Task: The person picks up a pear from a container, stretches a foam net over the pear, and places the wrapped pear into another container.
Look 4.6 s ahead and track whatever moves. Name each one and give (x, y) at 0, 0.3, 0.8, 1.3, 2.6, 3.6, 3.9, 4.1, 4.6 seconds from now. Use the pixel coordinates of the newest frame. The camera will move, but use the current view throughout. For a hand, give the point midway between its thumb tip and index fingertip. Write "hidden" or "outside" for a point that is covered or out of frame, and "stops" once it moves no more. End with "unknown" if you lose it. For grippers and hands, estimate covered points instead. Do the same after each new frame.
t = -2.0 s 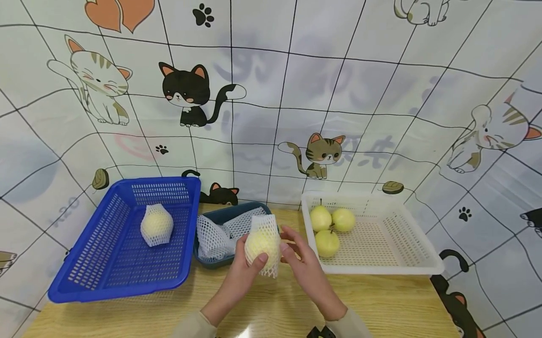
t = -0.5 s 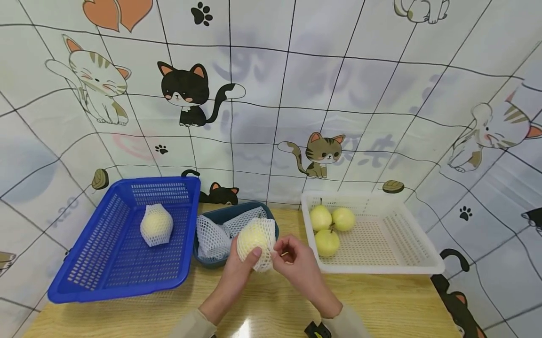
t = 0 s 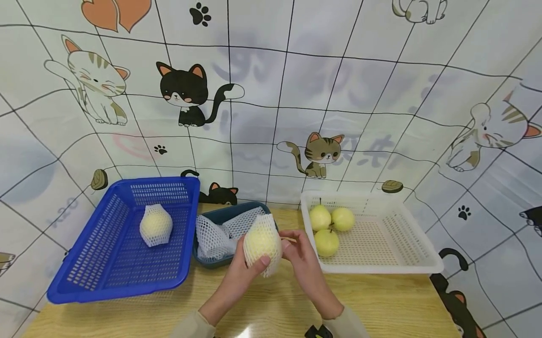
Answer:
pear wrapped in white foam net: (263, 245) (267, 249) (274, 248) (279, 246) (278, 249) (260, 252) (258, 246) (258, 245) (255, 250)
left hand: (264, 243) (270, 247) (270, 253) (265, 253) (256, 241) stops
right hand: (284, 239) (280, 233) (283, 237) (291, 233) (283, 238) (273, 251) (273, 256) (272, 256) (270, 263)

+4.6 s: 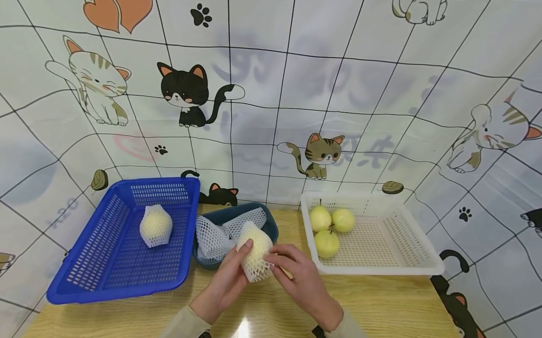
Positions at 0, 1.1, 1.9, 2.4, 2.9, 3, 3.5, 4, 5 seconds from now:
pear wrapped in white foam net: (255, 251) (231, 239) (128, 222) (121, 252) (126, 252) stops
left hand: (256, 238) (234, 228) (129, 213) (130, 242) (140, 222) (155, 214) (244, 236) (249, 257) (244, 262)
right hand: (270, 263) (281, 261) (309, 257) (318, 258) (344, 248) (351, 246) (355, 238) (360, 221) (354, 202)

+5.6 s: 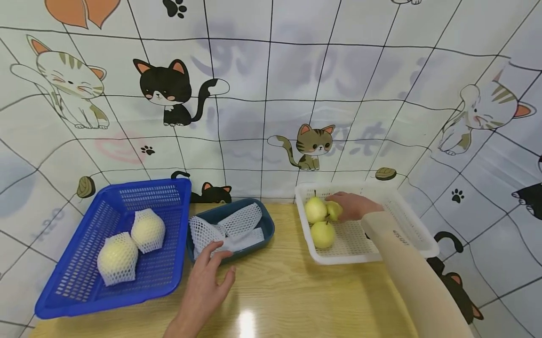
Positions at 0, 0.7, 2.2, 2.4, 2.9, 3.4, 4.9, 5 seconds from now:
yellow pear: (335, 210) (344, 218) (351, 227) (336, 242) (287, 279) (270, 294) (258, 299) (258, 299)
left hand: (235, 262) (234, 258) (234, 253) (232, 254) (233, 255) (245, 269) (254, 291) (253, 292)
right hand: (335, 210) (344, 223) (347, 222) (334, 237) (285, 267) (268, 278) (264, 285) (265, 285)

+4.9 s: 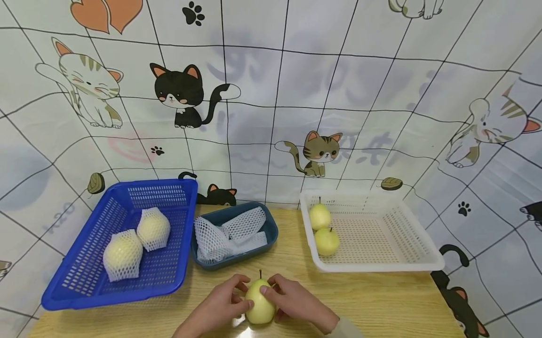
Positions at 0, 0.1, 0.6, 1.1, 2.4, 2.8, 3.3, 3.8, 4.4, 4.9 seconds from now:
white foam net: (212, 238) (212, 238) (212, 238) (212, 238) (221, 242) (236, 247) (254, 256) (265, 260) stops
left hand: (256, 294) (256, 295) (251, 286) (233, 247) (217, 231) (228, 237) (249, 244) (260, 252) (262, 256) (254, 249)
right hand: (266, 289) (267, 288) (282, 276) (285, 271) (284, 273) (280, 262) (274, 254) (275, 251) (279, 247) (283, 250)

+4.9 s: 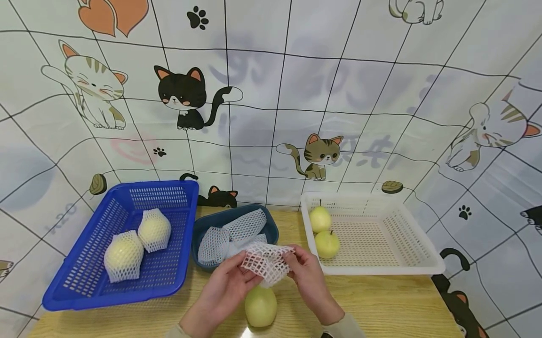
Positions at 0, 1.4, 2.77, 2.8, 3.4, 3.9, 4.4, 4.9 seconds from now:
white foam net: (268, 263) (278, 254) (258, 256) (258, 256) (260, 255) (262, 252) (260, 263) (259, 268)
left hand: (255, 250) (270, 266) (242, 244) (242, 244) (249, 249) (255, 260) (255, 277) (253, 280)
right hand: (284, 252) (297, 231) (280, 251) (279, 250) (273, 254) (275, 262) (279, 275) (278, 277)

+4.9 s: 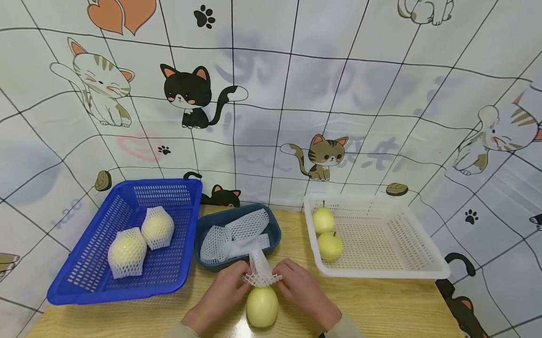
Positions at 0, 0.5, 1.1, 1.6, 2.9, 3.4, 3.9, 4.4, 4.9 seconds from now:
yellow pear: (262, 306) (262, 306) (262, 306) (261, 300) (260, 287) (259, 274) (265, 272) (269, 272) (277, 264)
white foam net: (261, 269) (264, 276) (263, 276) (265, 275) (265, 266) (268, 264) (270, 264) (272, 263) (280, 257)
left hand: (255, 280) (255, 294) (262, 311) (265, 302) (267, 287) (261, 278) (266, 278) (272, 277) (264, 268)
right hand: (279, 278) (282, 289) (281, 293) (281, 300) (284, 292) (273, 303) (288, 254) (279, 261) (286, 256)

